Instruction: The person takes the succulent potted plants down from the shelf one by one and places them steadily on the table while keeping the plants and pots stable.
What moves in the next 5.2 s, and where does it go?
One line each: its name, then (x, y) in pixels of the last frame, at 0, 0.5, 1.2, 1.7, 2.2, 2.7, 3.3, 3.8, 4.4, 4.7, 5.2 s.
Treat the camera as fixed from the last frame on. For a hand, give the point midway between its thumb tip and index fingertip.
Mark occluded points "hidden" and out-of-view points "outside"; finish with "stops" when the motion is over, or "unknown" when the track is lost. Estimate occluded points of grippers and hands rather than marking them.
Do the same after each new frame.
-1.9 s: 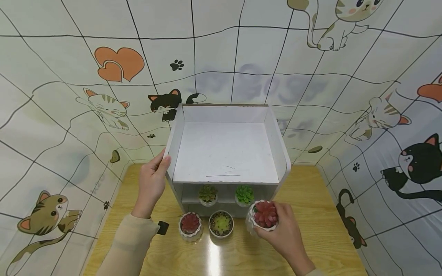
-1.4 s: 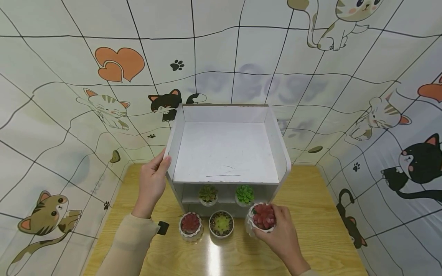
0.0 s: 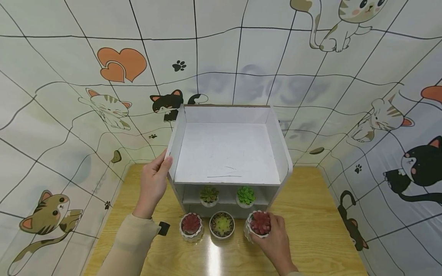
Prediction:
right hand: (262, 224) (261, 223) (260, 225) (258, 226) (257, 226) (256, 227) (260, 223) (269, 209) (276, 198) (280, 189) (286, 175)

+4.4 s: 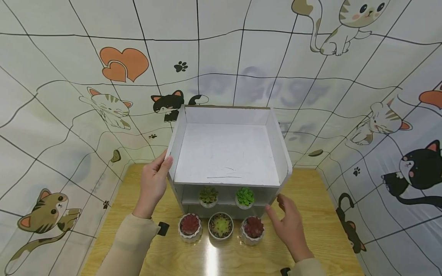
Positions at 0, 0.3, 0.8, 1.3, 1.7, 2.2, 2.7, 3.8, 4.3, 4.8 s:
right hand: (276, 200) (279, 190) (286, 176) (292, 161) (291, 156) stops

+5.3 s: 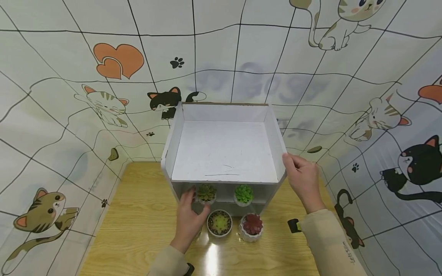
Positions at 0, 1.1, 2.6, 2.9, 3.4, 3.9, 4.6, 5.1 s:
small olive-green potted succulent: (207, 195) (206, 195) (201, 207) (199, 211) (199, 219) (200, 225) (202, 234) (202, 238)
left hand: (205, 196) (209, 194) (207, 207) (206, 211) (206, 219) (206, 225) (206, 235) (206, 239)

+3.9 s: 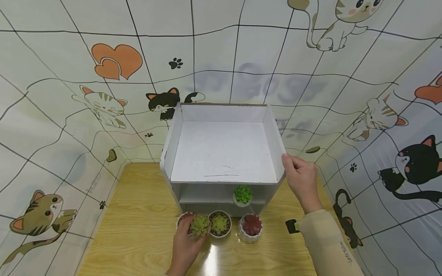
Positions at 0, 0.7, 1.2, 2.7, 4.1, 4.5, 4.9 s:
small olive-green potted succulent: (200, 226) (201, 235) (201, 239) (203, 248) (203, 244) stops
left hand: (205, 226) (205, 236) (205, 240) (209, 246) stops

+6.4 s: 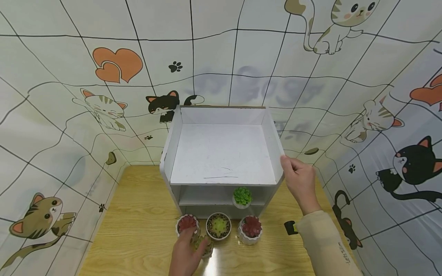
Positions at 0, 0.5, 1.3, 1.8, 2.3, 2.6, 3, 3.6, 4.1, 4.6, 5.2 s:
left hand: (205, 233) (203, 227) (188, 204) (173, 184) (165, 165) (166, 159) (168, 153) (169, 153) stops
right hand: (284, 158) (285, 158) (285, 158) (285, 158) (285, 158) (285, 158) (285, 158) (286, 158) (286, 169) (284, 179) (278, 195)

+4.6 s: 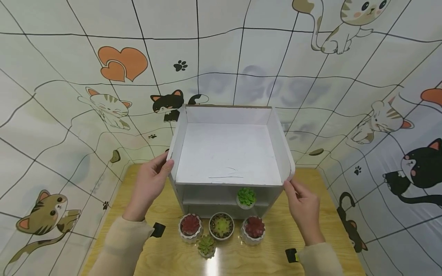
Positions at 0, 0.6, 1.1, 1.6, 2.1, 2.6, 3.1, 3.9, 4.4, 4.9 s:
bright green succulent in white pot: (246, 198) (246, 198) (246, 198) (246, 198) (247, 198) (247, 198) (247, 202) (246, 221) (245, 230) (242, 235)
right hand: (288, 180) (282, 196) (267, 203) (257, 202) (251, 199) (248, 200) (249, 204) (247, 222) (246, 230) (244, 236)

